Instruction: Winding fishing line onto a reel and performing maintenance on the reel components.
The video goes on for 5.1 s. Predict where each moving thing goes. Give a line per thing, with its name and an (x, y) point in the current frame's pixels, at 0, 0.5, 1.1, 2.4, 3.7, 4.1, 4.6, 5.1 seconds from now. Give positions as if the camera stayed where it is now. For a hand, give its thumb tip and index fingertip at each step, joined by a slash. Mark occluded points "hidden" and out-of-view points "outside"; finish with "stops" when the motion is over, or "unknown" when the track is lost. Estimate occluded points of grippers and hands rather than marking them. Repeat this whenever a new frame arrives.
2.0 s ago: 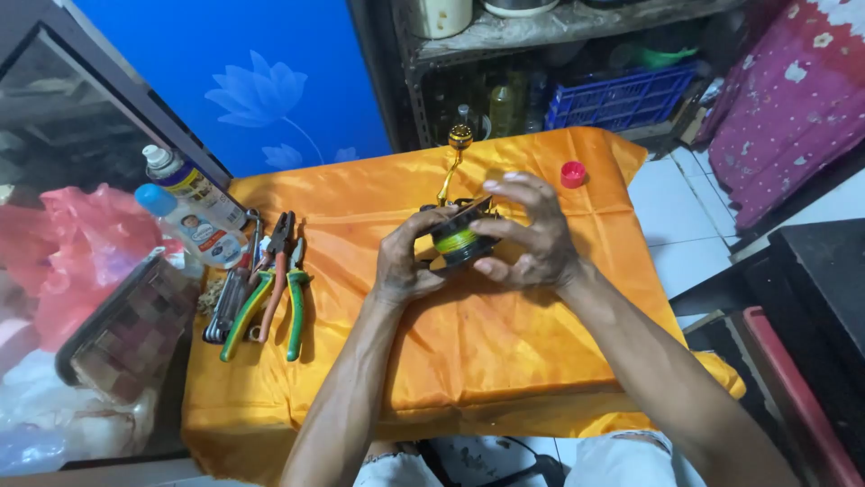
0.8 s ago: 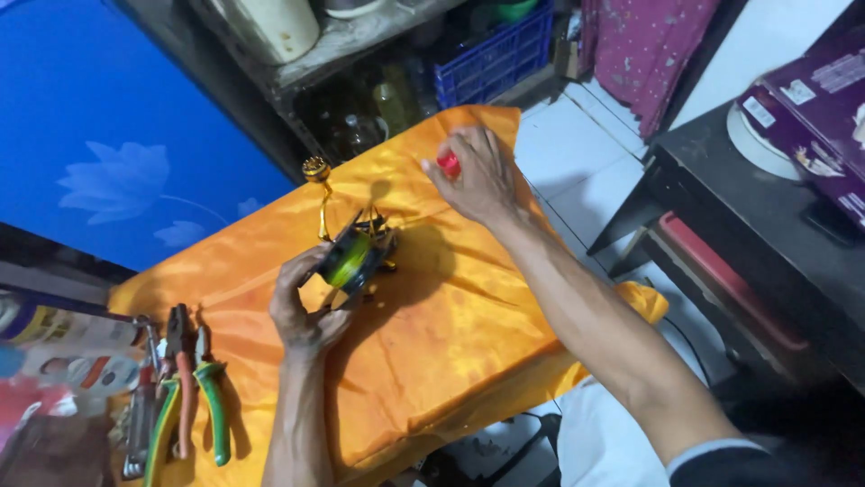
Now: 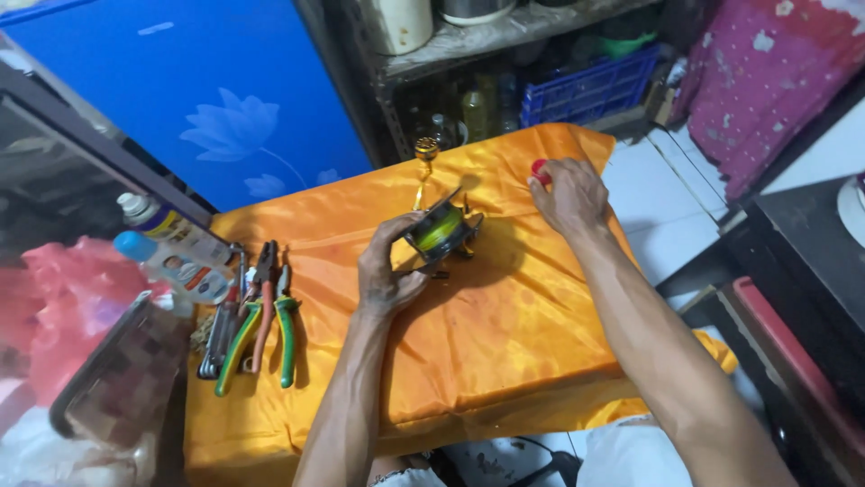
left hand: (441, 251)/(416, 223) (438, 245)/(411, 216) (441, 244)/(401, 235) (445, 255)/(406, 238) (458, 259)/(412, 246) (455, 259)/(409, 246) (454, 251)/(409, 242) (456, 252)/(423, 217)
right hand: (531, 182)/(540, 178) (452, 263)/(444, 214) (467, 251)/(462, 197) (535, 182)/(541, 175) (458, 283)/(442, 244) (463, 264)/(454, 225) (444, 266)/(445, 208) (460, 267)/(454, 232)

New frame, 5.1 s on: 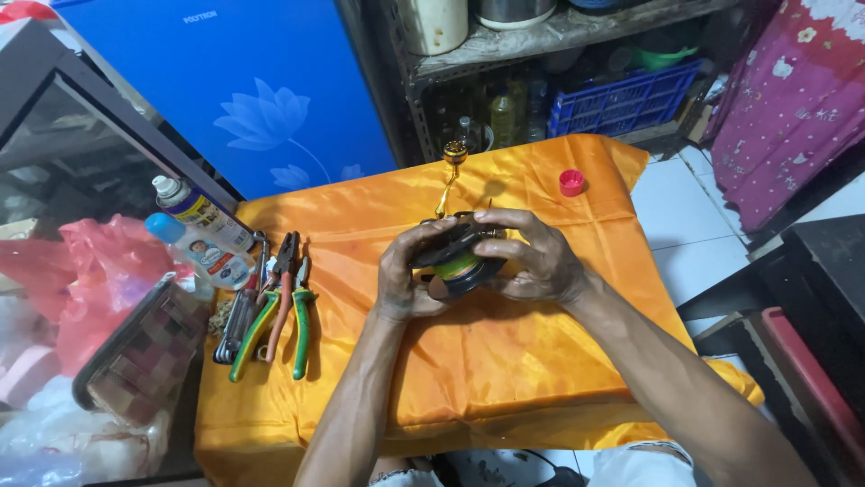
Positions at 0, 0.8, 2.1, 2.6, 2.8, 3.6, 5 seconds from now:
left hand: (474, 268)/(444, 229) (473, 274)/(444, 243) (460, 256)/(437, 249) (472, 267)/(435, 253) (470, 262)/(437, 250) (469, 282)/(444, 241) (465, 266)/(435, 249)
right hand: (478, 283)/(474, 247) (549, 197)/(564, 178) (494, 280)/(484, 241) (483, 304)/(466, 254) (484, 293)/(472, 254) (481, 279)/(477, 239) (556, 197)/(565, 194)

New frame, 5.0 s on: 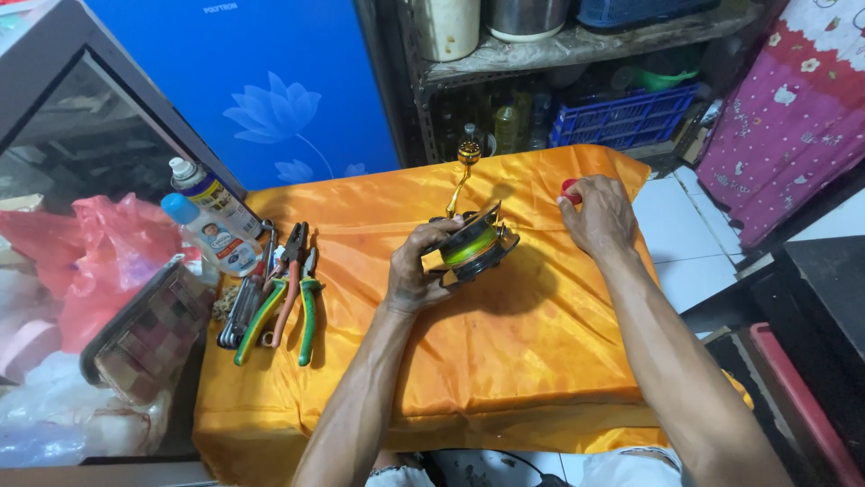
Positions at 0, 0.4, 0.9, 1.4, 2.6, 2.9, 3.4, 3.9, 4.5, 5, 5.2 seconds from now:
black spool of green fishing line: (472, 248) (472, 244) (472, 243) (469, 231) (467, 236) (465, 235) (460, 231) (445, 225) (426, 219) (396, 210) (383, 210)
left hand: (477, 260)/(450, 241) (481, 259)/(451, 236) (484, 259)/(455, 236) (464, 236)/(443, 220) (456, 250)/(461, 225) (464, 252)/(464, 223) (466, 251)/(460, 217) (453, 237)/(425, 201) (431, 232)/(403, 188) (405, 218)/(380, 181) (384, 220)/(363, 177)
right hand: (562, 202)/(570, 200) (516, 253)/(518, 210) (497, 281)/(488, 238) (501, 253)/(503, 210) (474, 268)/(481, 249) (477, 265)/(485, 253) (475, 258)/(476, 244) (503, 232)/(502, 228) (535, 210)/(534, 210) (570, 190)/(569, 191) (579, 189)/(576, 191)

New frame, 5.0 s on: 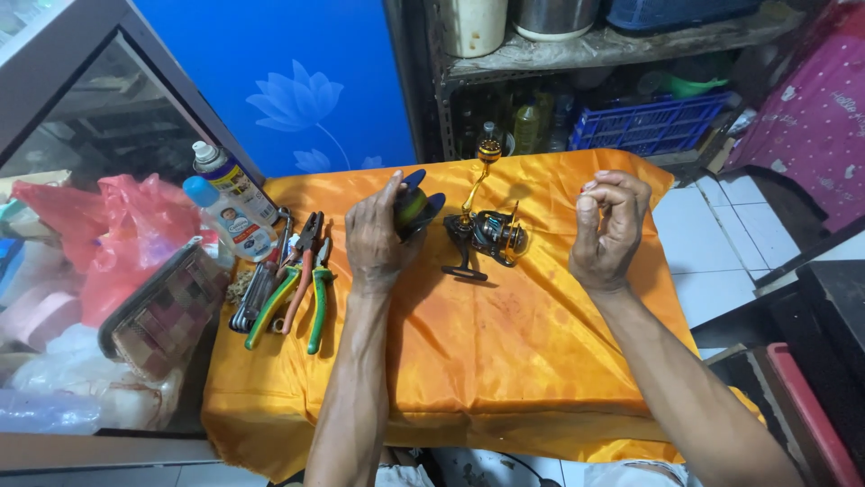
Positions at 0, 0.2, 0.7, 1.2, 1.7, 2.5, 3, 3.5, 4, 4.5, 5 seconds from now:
black spool of green fishing line: (411, 207) (398, 206) (422, 230) (423, 244) (406, 242) stops
left hand: (419, 215)/(396, 177) (398, 216)/(380, 171) (438, 257)/(432, 207) (435, 269)/(439, 221) (520, 237)/(525, 214) (496, 220)/(494, 215) (507, 239)/(508, 228) (501, 229)/(506, 226) (499, 225)/(504, 226) (498, 224)/(502, 220) (505, 234)/(508, 229)
right hand: (590, 197)/(588, 197) (600, 197)/(597, 199) (544, 209)/(547, 205) (534, 215)/(539, 211) (522, 224)/(521, 217) (509, 236)/(511, 214) (508, 235)/(508, 227) (515, 226)/(514, 226) (521, 222)/(518, 224) (516, 245)/(514, 220) (519, 227)/(518, 222)

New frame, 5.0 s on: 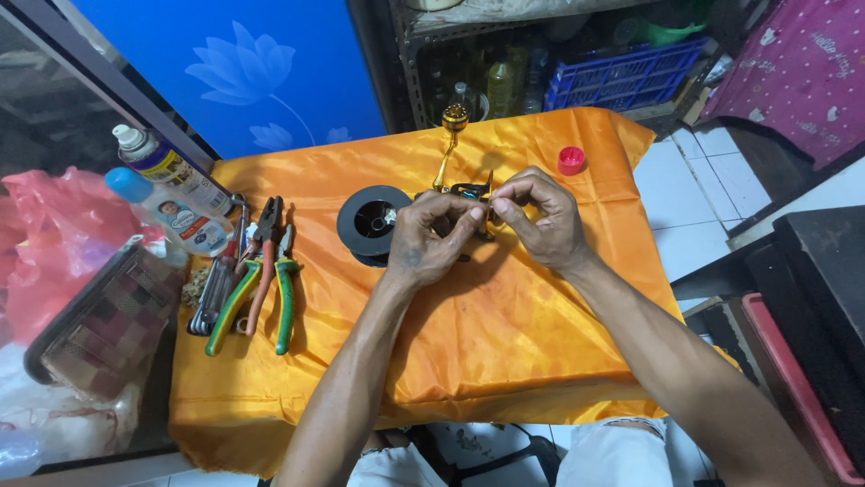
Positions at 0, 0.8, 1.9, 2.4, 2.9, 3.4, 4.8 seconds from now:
left hand: (480, 210)/(484, 204) (482, 214)/(485, 208) (478, 210)/(478, 210) (466, 198)/(472, 199) (477, 206)/(481, 205) (468, 203)/(471, 205) (468, 206)/(473, 210)
right hand: (495, 200)/(494, 195) (488, 207)/(491, 202) (479, 219)/(484, 217) (488, 205)/(489, 205) (479, 217)/(482, 210) (481, 211)/(481, 212) (486, 206)/(485, 208)

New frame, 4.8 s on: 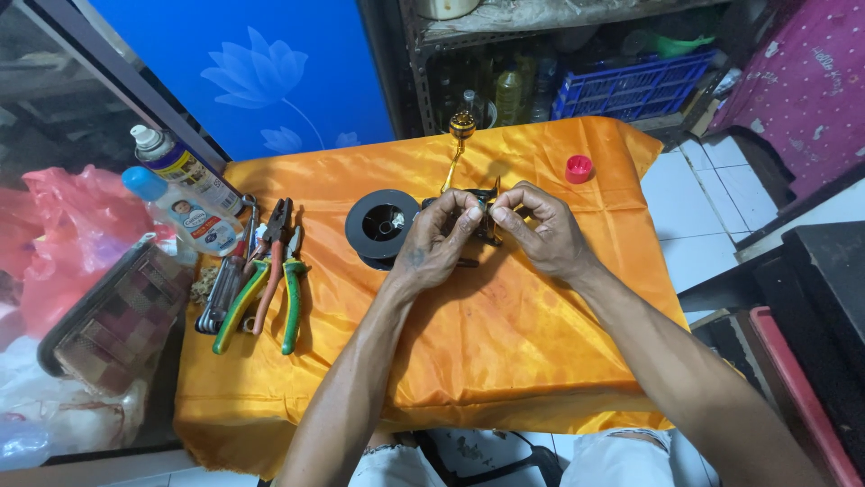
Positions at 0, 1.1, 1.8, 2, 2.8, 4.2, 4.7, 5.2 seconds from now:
left hand: (476, 210)/(481, 214) (494, 220)/(495, 217) (486, 217)/(487, 216) (487, 216)/(490, 216) (494, 217)/(493, 211) (484, 214)/(486, 219) (492, 220)/(493, 211) (485, 216)/(486, 216)

